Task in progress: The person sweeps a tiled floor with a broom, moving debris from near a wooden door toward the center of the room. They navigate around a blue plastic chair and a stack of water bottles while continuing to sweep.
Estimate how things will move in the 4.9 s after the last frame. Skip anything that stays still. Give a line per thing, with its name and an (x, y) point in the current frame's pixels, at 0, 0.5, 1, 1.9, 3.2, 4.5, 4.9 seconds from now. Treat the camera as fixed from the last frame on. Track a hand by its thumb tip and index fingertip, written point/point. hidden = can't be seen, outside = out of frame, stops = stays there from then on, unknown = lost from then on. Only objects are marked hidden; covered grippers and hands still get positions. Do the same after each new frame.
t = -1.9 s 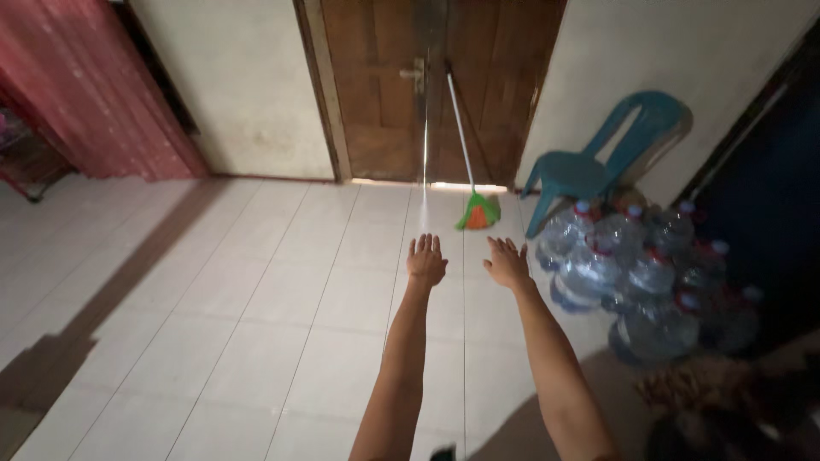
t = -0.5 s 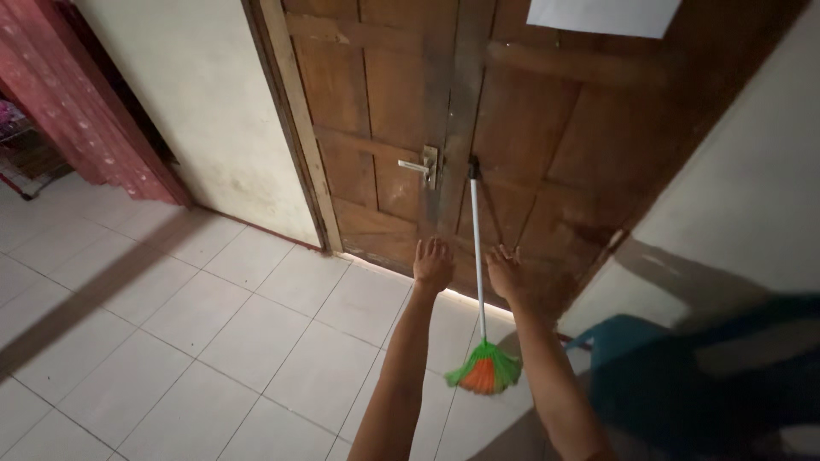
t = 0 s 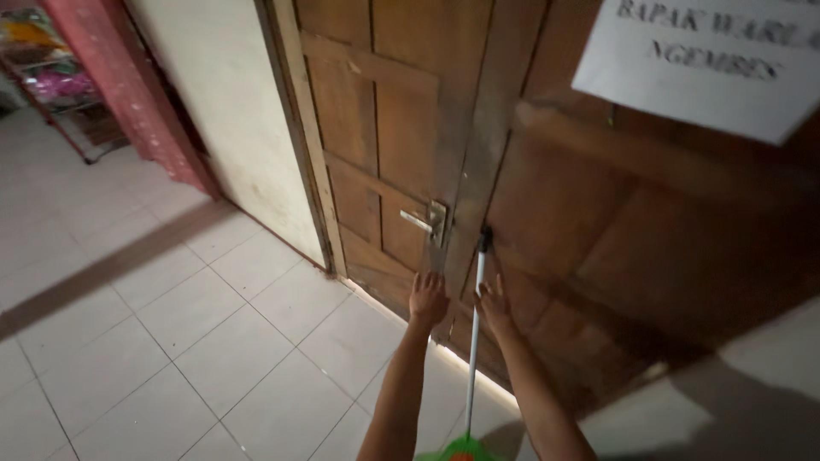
green and orange broom with white handle: (473, 359) (474, 342) (450, 392) (503, 431) outside outside outside
left hand: (449, 299)/(440, 274) (451, 301)/(441, 277) (436, 354)/(422, 328) outside/(404, 432) outside outside outside
right hand: (477, 299)/(472, 287) (480, 289)/(476, 284) (462, 319)/(465, 319) (528, 442)/(531, 439) outside outside outside

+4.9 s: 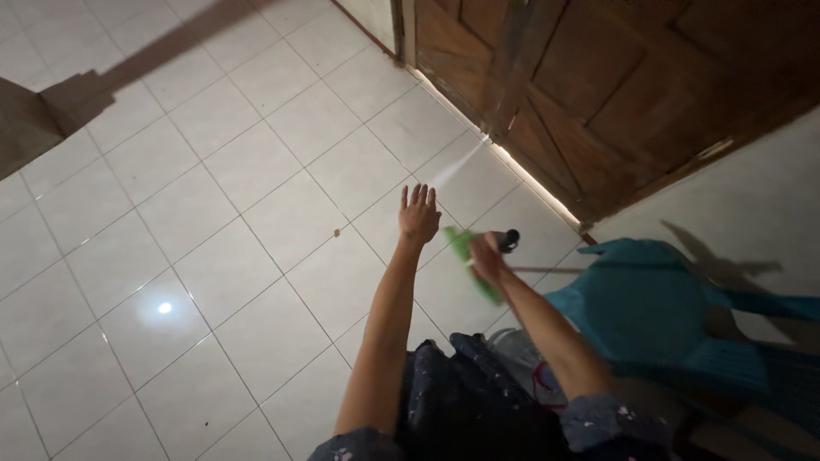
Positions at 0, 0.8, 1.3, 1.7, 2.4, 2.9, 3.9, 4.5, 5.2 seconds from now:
green and orange broom with white handle: (466, 252) (504, 174) (437, 170) (485, 114) (423, 96) (422, 120) (404, 123) (427, 45) (378, 65)
left hand: (439, 213)/(431, 188) (423, 184)/(412, 161) (421, 149)/(409, 133) (413, 142)/(405, 143) (397, 114)/(391, 113) (391, 100)/(386, 100) (376, 109)/(369, 107) (360, 97)/(355, 100) (358, 95)/(354, 98)
right hand: (472, 250)/(475, 251) (509, 183)/(515, 185) (494, 153)/(498, 155) (498, 123)/(502, 125) (484, 87)/(487, 86) (441, 111)/(446, 113) (426, 113)/(431, 115) (451, 30)/(457, 34) (432, 47)/(433, 45)

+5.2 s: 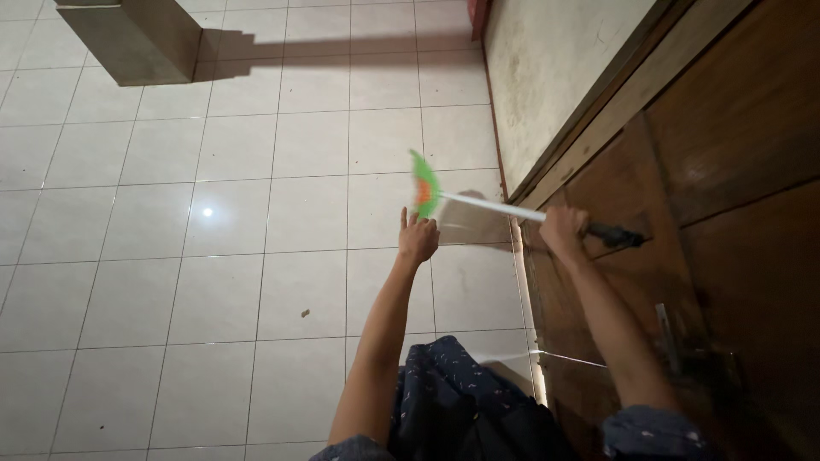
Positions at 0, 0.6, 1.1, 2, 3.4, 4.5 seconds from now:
green and orange broom with white handle: (477, 202) (441, 261) (510, 245) (485, 276) (478, 267) (425, 214)
left hand: (437, 232)/(431, 229) (429, 238)/(424, 234) (418, 256)/(412, 253) (409, 289)/(403, 286) (390, 274)/(384, 276) (411, 196)/(405, 196)
right hand: (545, 219)/(548, 216) (469, 267)/(480, 271) (533, 258)/(537, 258) (521, 291)/(525, 292) (471, 326)/(472, 324) (445, 248)/(449, 252)

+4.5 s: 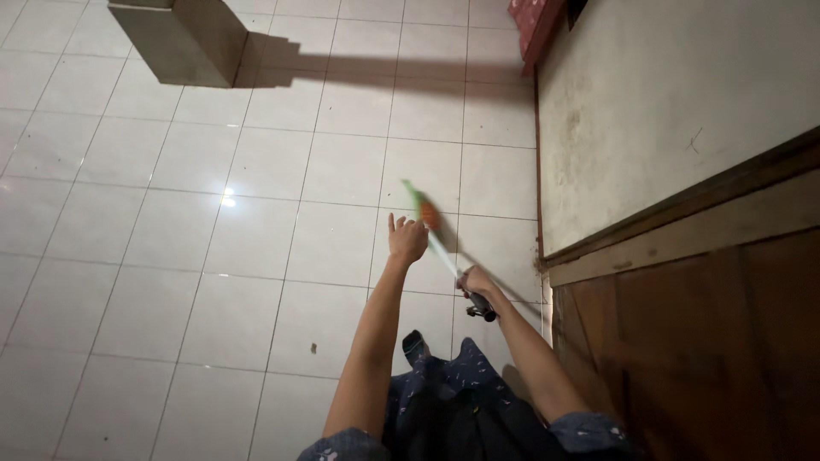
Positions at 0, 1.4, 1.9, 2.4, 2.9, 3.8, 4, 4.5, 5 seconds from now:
green and orange broom with white handle: (438, 247) (497, 195) (452, 186) (539, 172) (494, 144) (535, 152) (526, 169) (508, 127) (490, 144)
left hand: (426, 229)/(420, 227) (440, 211)/(431, 214) (453, 194)/(447, 194) (465, 164)/(457, 166) (483, 149)/(475, 149) (490, 147)/(482, 146) (485, 147)/(477, 147) (495, 134)/(487, 134) (486, 127)/(479, 130)
right hand: (456, 283)/(459, 286) (510, 269)/(515, 250) (483, 236)/(483, 228) (518, 220)/(530, 207) (521, 213)/(527, 200) (528, 216)/(533, 212) (503, 214)/(512, 214) (521, 207)/(528, 189) (509, 187)/(512, 178)

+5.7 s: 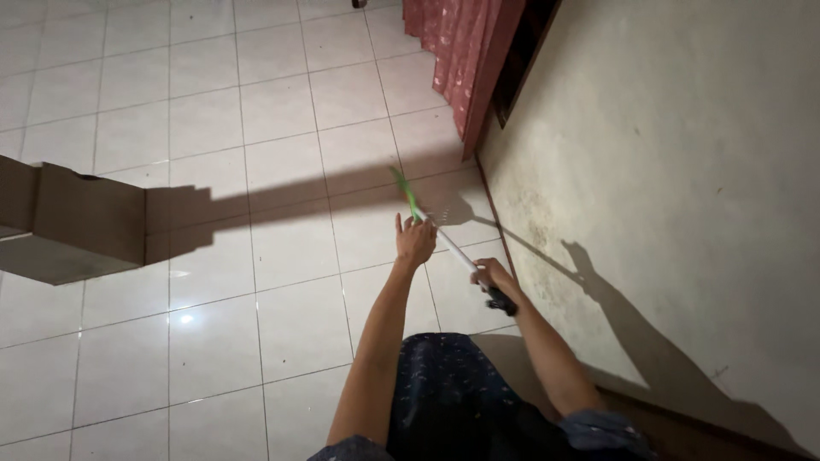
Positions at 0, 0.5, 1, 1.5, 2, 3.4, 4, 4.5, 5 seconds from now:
green and orange broom with white handle: (441, 234) (482, 219) (409, 217) (401, 257) (433, 219) (388, 349) (468, 305) (342, 357) (455, 323)
left hand: (435, 226)/(429, 223) (413, 232)/(408, 234) (404, 239)/(398, 241) (389, 245)/(383, 251) (385, 251)/(378, 255) (374, 317)/(371, 314) (379, 320)/(375, 323) stops
right hand: (470, 256)/(463, 266) (482, 279)/(490, 270) (466, 286)/(464, 266) (413, 303)/(422, 299) (465, 283)/(463, 266) (406, 377)/(412, 371) (479, 369)/(482, 369) (412, 373)/(412, 376) (454, 384)/(459, 373)

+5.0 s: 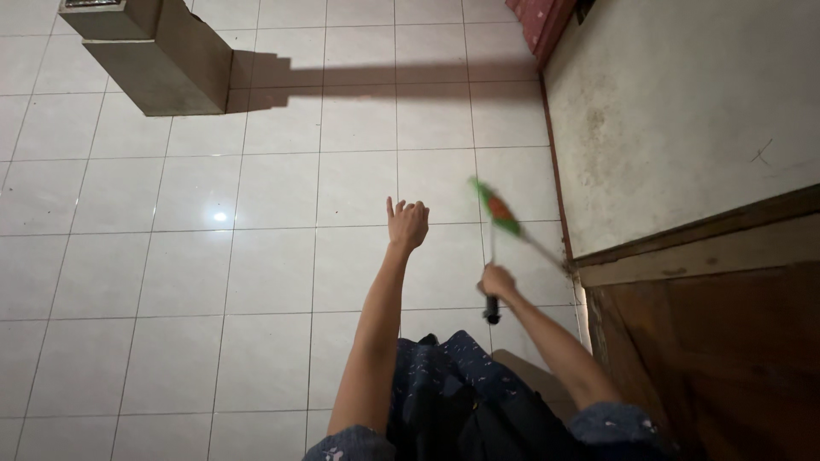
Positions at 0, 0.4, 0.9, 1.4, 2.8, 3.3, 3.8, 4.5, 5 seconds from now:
green and orange broom with white handle: (493, 230) (380, 248) (534, 209) (544, 195) (540, 121) (524, 128) (531, 104) (546, 93) (541, 79)
left hand: (426, 210)/(420, 213) (438, 205)/(431, 207) (452, 188)/(445, 192) (467, 165)/(460, 168) (493, 105)/(487, 110) (486, 105)/(481, 109) (479, 97)/(474, 103) (483, 94)/(474, 100) (484, 87)/(476, 94)
right hand: (483, 285)/(488, 278) (453, 269)/(450, 277) (510, 267)/(518, 265) (523, 225)/(528, 232) (530, 188)/(537, 186) (517, 167)/(521, 171) (517, 133)/(524, 127) (535, 153)/(537, 142) (551, 154)/(552, 136)

